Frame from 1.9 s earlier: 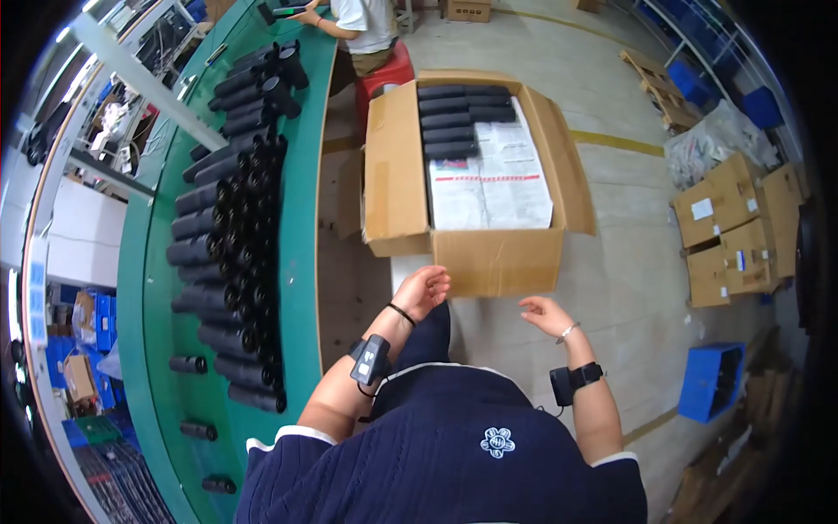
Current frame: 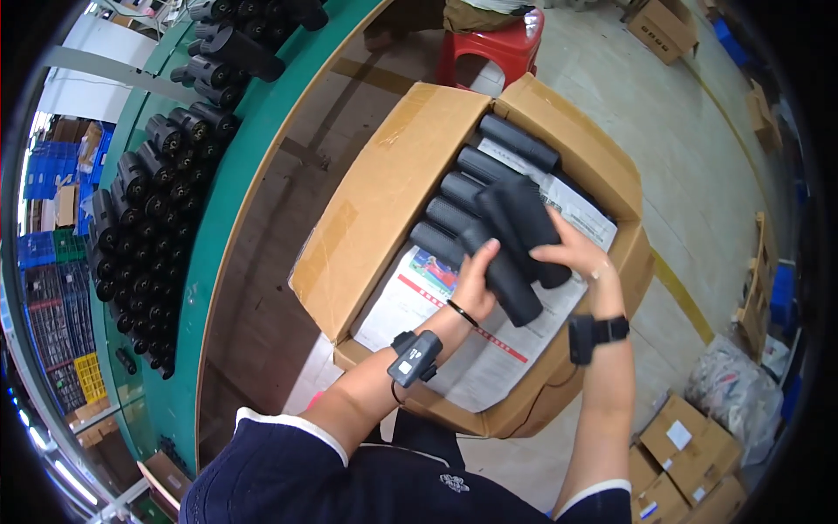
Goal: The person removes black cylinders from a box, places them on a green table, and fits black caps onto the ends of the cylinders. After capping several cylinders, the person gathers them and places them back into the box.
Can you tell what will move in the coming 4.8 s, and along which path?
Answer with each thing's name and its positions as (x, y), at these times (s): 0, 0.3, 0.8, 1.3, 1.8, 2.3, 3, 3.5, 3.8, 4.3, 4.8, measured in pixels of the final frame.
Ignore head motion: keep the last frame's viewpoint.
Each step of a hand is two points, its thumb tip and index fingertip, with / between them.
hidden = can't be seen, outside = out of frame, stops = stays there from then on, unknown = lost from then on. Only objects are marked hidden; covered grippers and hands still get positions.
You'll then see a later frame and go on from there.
bunch of black cylinders: (504, 229) (474, 214) (471, 212) (475, 219) (472, 241) (466, 272) (379, 388) (293, 436) (199, 435) (152, 423) (150, 427)
left hand: (492, 242)/(498, 234) (436, 233)/(431, 231) (433, 248)/(441, 243) (434, 239)/(442, 231) (416, 244)/(445, 244) (421, 259)/(448, 252) (347, 364)/(386, 321) (251, 412)/(293, 400) (166, 427)/(187, 408) (142, 429)/(151, 416) (148, 431)/(155, 422)
right hand: (535, 254)/(534, 207) (501, 205)/(486, 157) (498, 152)/(512, 142) (510, 188)/(507, 166) (540, 209)/(526, 217) (548, 271)/(526, 270) (462, 408)/(458, 362) (352, 446)/(360, 395) (206, 437)/(224, 392) (143, 406)/(151, 383) (144, 411)/(149, 393)

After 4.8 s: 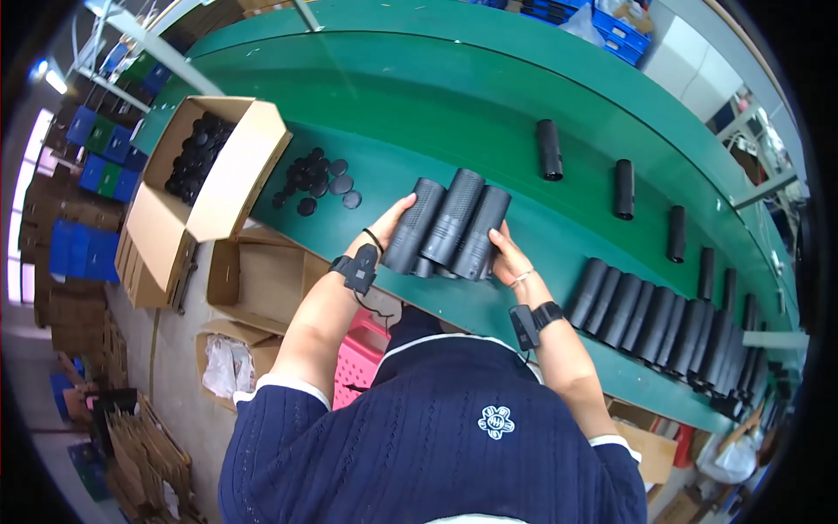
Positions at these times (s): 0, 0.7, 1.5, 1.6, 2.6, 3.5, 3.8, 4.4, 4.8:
bunch of black cylinders: (449, 228) (443, 213) (487, 234) (487, 234) (444, 200) stops
black cylinder: hidden (384, 187) (346, 173) (345, 173) (329, 175) (485, 133) (507, 129) (429, 100) (429, 100)
black cylinder: hidden (423, 176) (423, 176) (423, 176) (423, 176) (450, 173) (427, 169) (412, 173) (440, 145)
left hand: (413, 195)/(432, 210) (410, 189)/(416, 186) (383, 212)/(381, 179) (382, 212)/(378, 179) (377, 210)/(376, 179) (452, 173)/(439, 146) (422, 181)/(434, 152) (415, 178)/(420, 158) (394, 156)/(387, 142)
right hand: (491, 231)/(492, 210) (495, 225)/(520, 215) (523, 236)/(543, 235) (522, 234)/(543, 235) (379, 190)/(377, 185) (492, 158)/(521, 149) (522, 159)/(537, 144) (423, 173)/(427, 162) (429, 156)/(449, 137)

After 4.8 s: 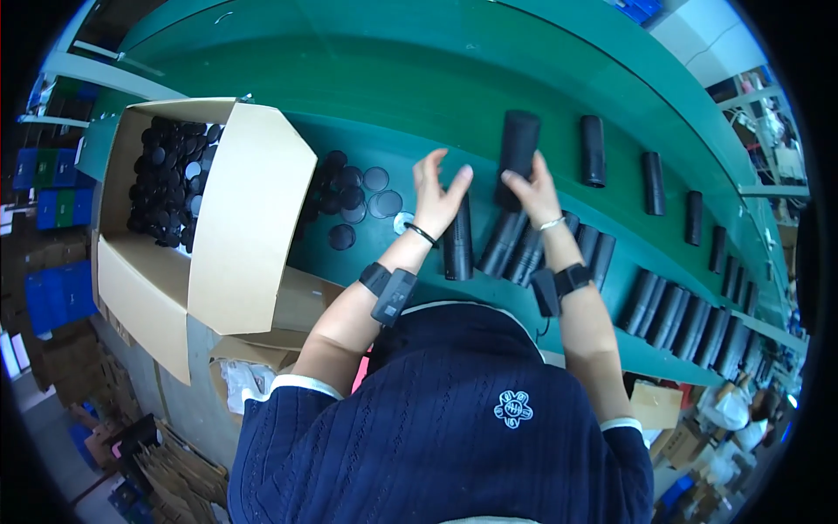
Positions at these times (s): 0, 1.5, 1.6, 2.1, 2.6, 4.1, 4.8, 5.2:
black cylinder: (517, 159) (553, 189) stops
black cylinder: (457, 237) (465, 225) (461, 220) (457, 226) (464, 240) (461, 250) (449, 241) (455, 236)
left hand: (476, 184)/(453, 156) (465, 231)/(455, 209) (457, 214)/(459, 204) (462, 249)/(456, 199) (468, 261)/(462, 216) (469, 269)/(457, 228) (459, 258)/(447, 217) (462, 255)/(454, 214)
right hand: (507, 175)/(524, 146) (483, 237)/(486, 231) (471, 235)/(478, 221) (462, 241)/(468, 198) (462, 262)/(472, 213) (460, 270)/(468, 220) (460, 266)/(458, 211) (469, 246)/(464, 213)

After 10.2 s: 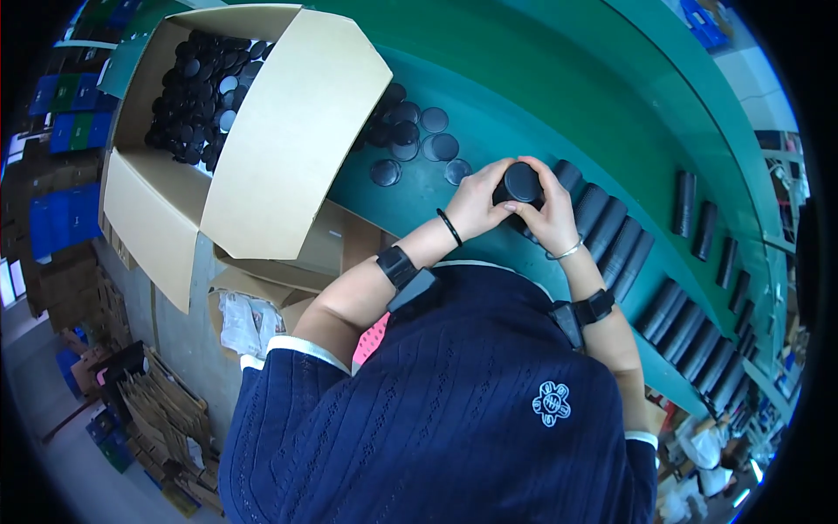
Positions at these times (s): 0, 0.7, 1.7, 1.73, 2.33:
left hand: (518, 206)/(514, 159) (521, 218)/(522, 168) (531, 219)/(529, 175) (533, 218)/(530, 175) (531, 219)/(534, 170)
right hand: (509, 203)/(523, 159) (518, 216)/(526, 164) (533, 214)/(537, 177) (535, 210)/(539, 176) (521, 215)/(539, 164)

